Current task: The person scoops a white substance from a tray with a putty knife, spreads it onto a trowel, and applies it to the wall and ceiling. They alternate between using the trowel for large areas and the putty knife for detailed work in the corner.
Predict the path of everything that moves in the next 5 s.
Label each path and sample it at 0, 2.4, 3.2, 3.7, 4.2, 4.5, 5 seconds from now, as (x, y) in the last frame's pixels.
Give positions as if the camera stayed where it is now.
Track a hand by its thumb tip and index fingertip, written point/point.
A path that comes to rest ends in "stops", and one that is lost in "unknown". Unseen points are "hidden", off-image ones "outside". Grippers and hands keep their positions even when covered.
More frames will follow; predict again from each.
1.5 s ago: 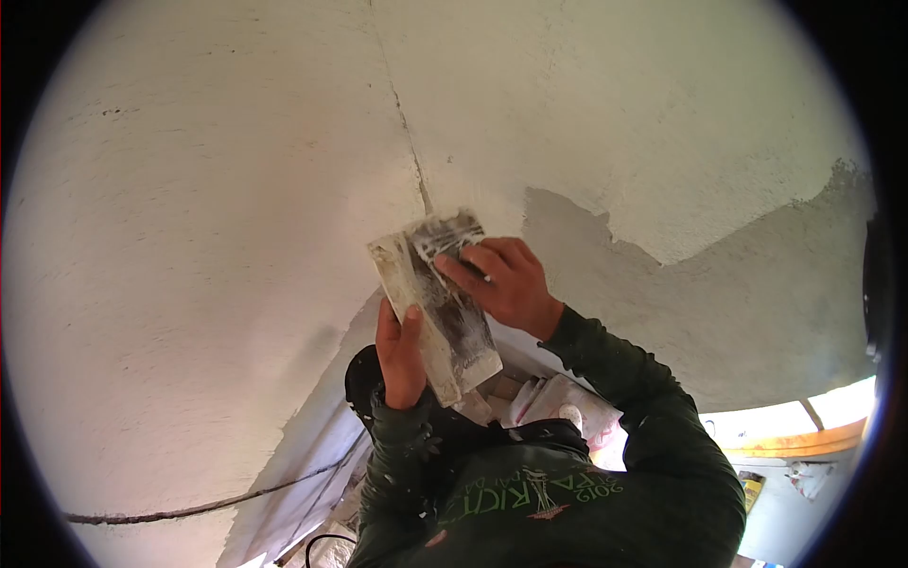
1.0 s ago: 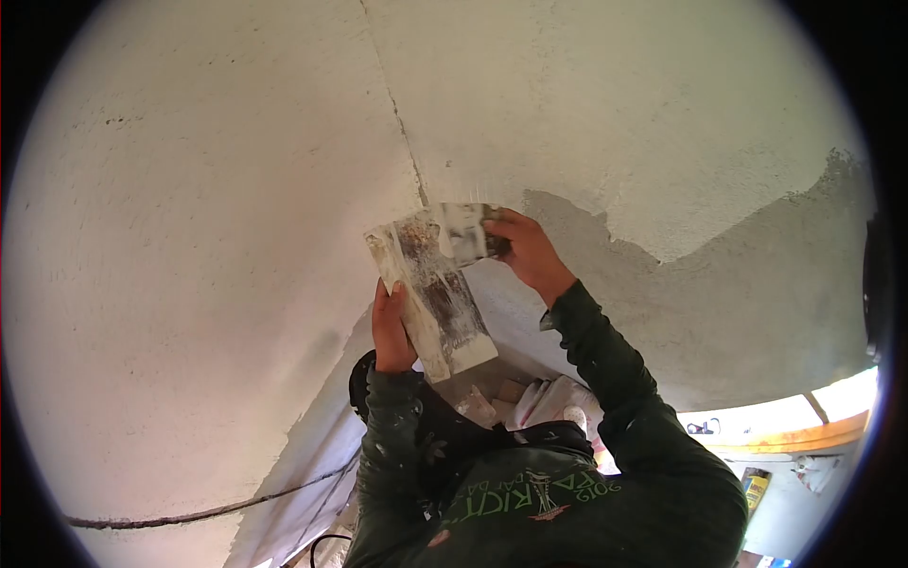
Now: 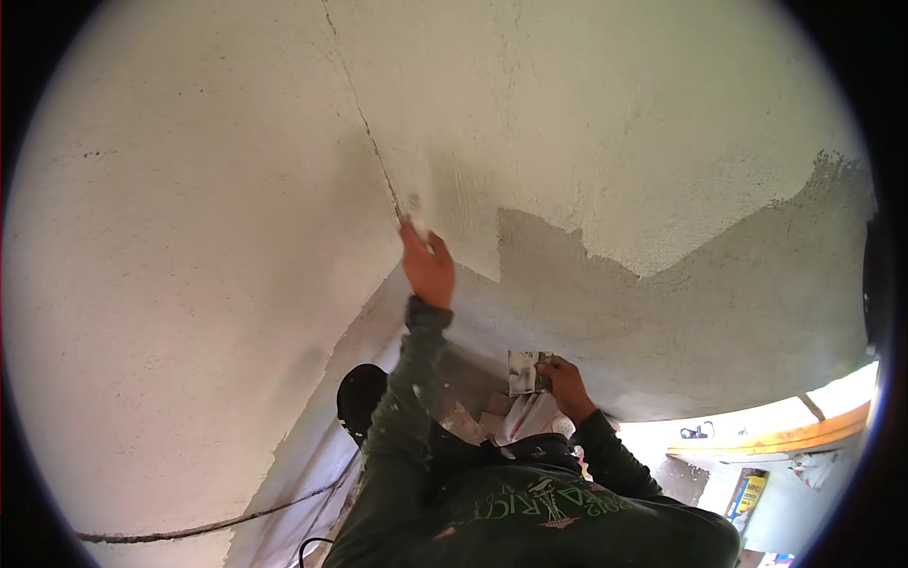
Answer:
large rectangular plastering trowel: (411, 220) outside outside outside outside outside outside
small putty knife: (529, 372) (391, 549) outside outside outside outside (535, 438)
left hand: (433, 234)/(409, 215) outside outside outside outside outside outside
right hand: (540, 368)/(538, 369) (381, 546)/(384, 541) outside outside outside outside (548, 433)/(540, 425)

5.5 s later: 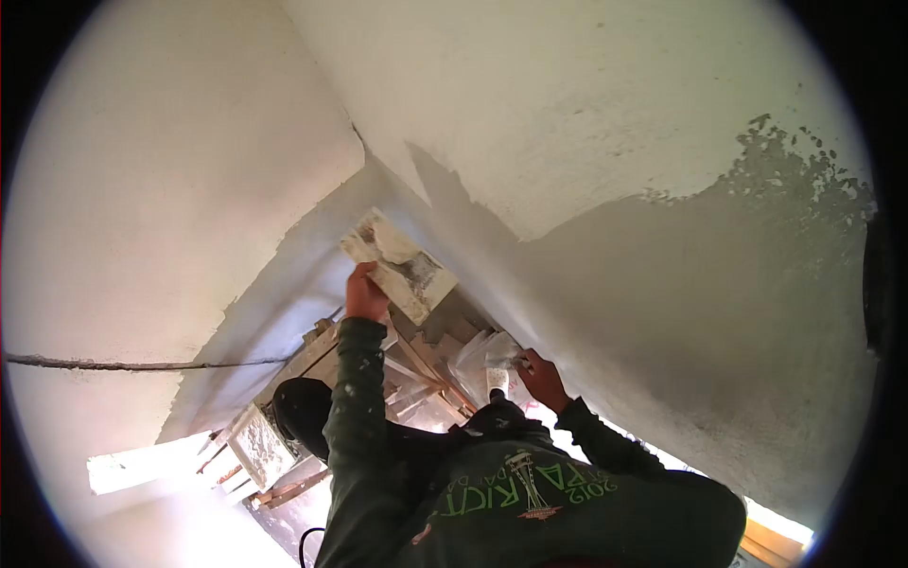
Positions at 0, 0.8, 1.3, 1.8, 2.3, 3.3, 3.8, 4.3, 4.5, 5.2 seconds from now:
large rectangular plastering trowel: (399, 266) (423, 185) (408, 208) (463, 249) (467, 172) (472, 261) (359, 303) (376, 340) (399, 339) (506, 290)
small putty knife: (506, 361) (527, 377) (515, 370) (538, 388) (520, 376) (526, 367) (422, 321) (417, 267) (476, 290) (556, 386)
left hand: (371, 263)/(381, 250) (403, 162)/(402, 160) (378, 208)/(380, 178) (448, 230)/(447, 226) (415, 162)/(422, 140) (430, 250)/(439, 222) (307, 292)/(321, 260) (325, 344)/(333, 303) (355, 329)/(370, 300) (495, 268)/(492, 261)
right hand: (515, 367)/(519, 356) (535, 381)/(540, 370) (524, 376)/(528, 363) (550, 393)/(554, 381) (530, 381)/(532, 367) (538, 374)/(541, 361) (461, 350)/(423, 348) (459, 262)/(443, 245) (487, 285)/(471, 277) (560, 383)/(558, 386)

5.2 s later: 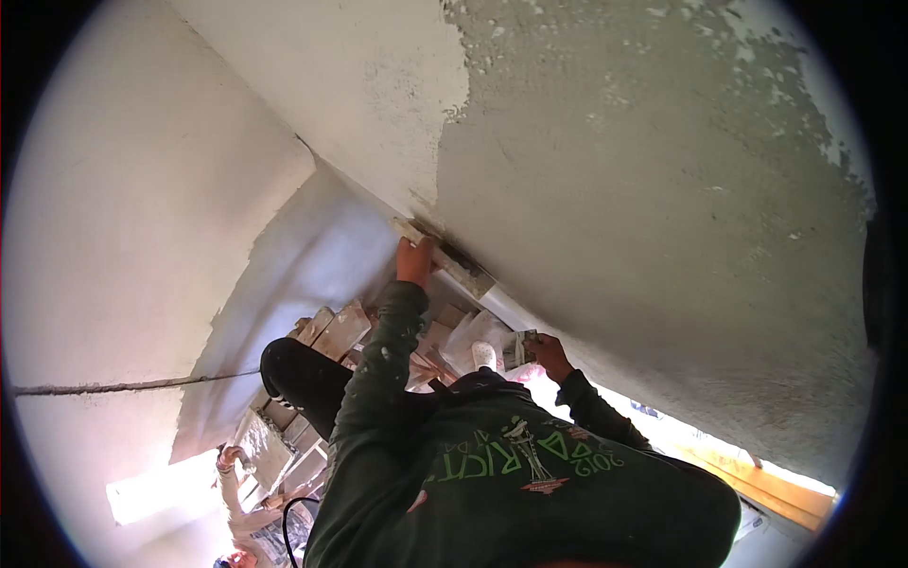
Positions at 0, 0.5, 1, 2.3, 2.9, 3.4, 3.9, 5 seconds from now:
large rectangular plastering trowel: (444, 257) (422, 187) (424, 264) (373, 220) outside (186, 289) (300, 544) (348, 537)
small putty knife: (521, 348) (502, 345) (509, 344) (488, 334) (491, 337) (482, 335) (464, 379) (282, 505)
left hand: (429, 237)/(428, 232) (377, 149)/(381, 157) (405, 249)/(398, 243) (360, 197)/(338, 190) unknown
right hand: (524, 344)/(523, 347) (511, 341)/(510, 342) (516, 338)/(513, 338) (496, 335)/(492, 335) (498, 327)/(497, 335) (485, 326)/(483, 327) (468, 370)/(467, 370) (294, 508)/(295, 508)

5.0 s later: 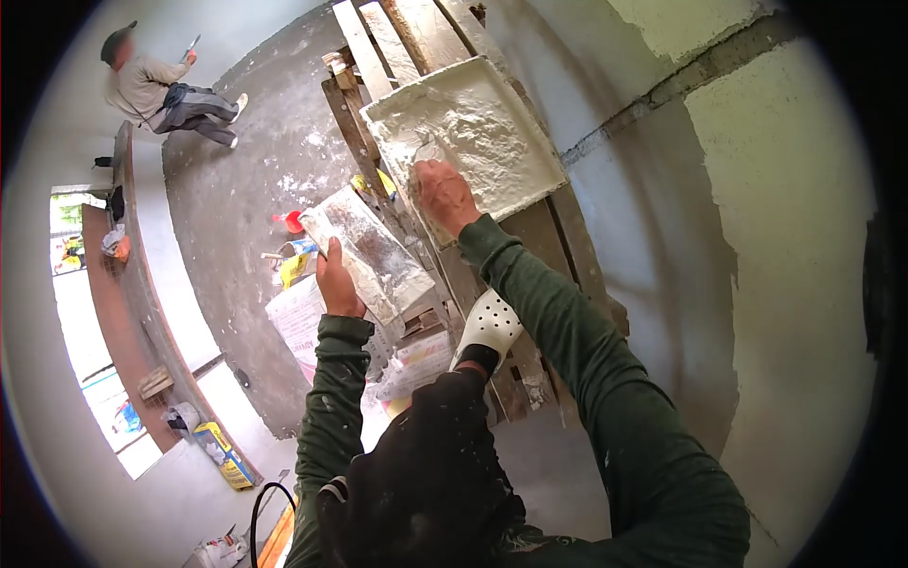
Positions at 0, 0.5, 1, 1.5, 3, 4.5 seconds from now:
large rectangular plastering trowel: (366, 254) (369, 251) (381, 238) (415, 235) outside outside
small putty knife: (430, 156) (435, 164) (442, 145) (482, 204) outside (368, 518)
left hand: (331, 242)/(339, 231) (334, 238)/(339, 224) (343, 214)/(370, 201) (364, 200)/(406, 189) outside outside
right hand: (424, 178)/(423, 178) (439, 174)/(443, 178) (451, 153)/(450, 144) (507, 227)/(510, 225) outside (367, 518)/(368, 518)

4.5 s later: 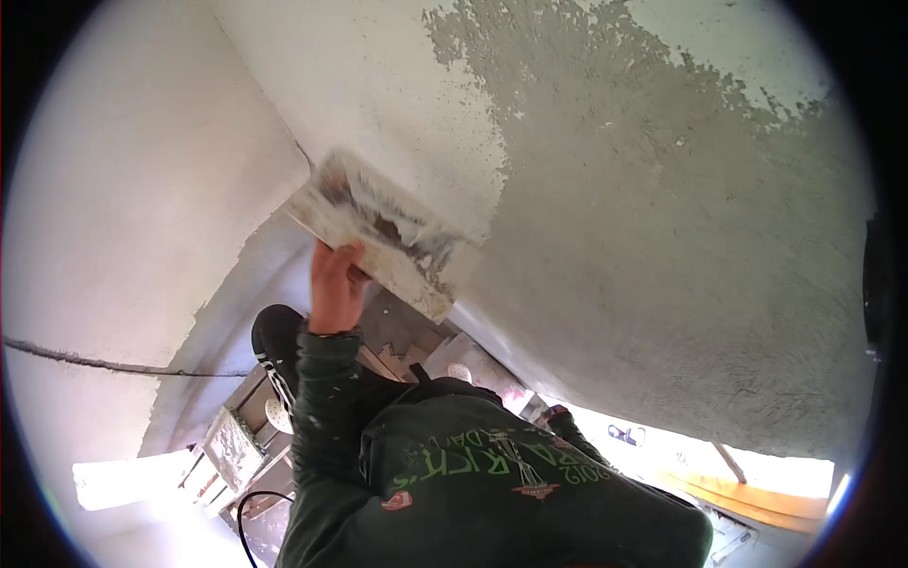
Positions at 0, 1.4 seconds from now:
large rectangular plastering trowel: (380, 233) (353, 161)
small putty knife: (538, 413) (510, 377)
left hand: (355, 245)/(351, 213) (292, 146)/(307, 127)
right hand: (536, 415)/(539, 413) (511, 376)/(517, 374)

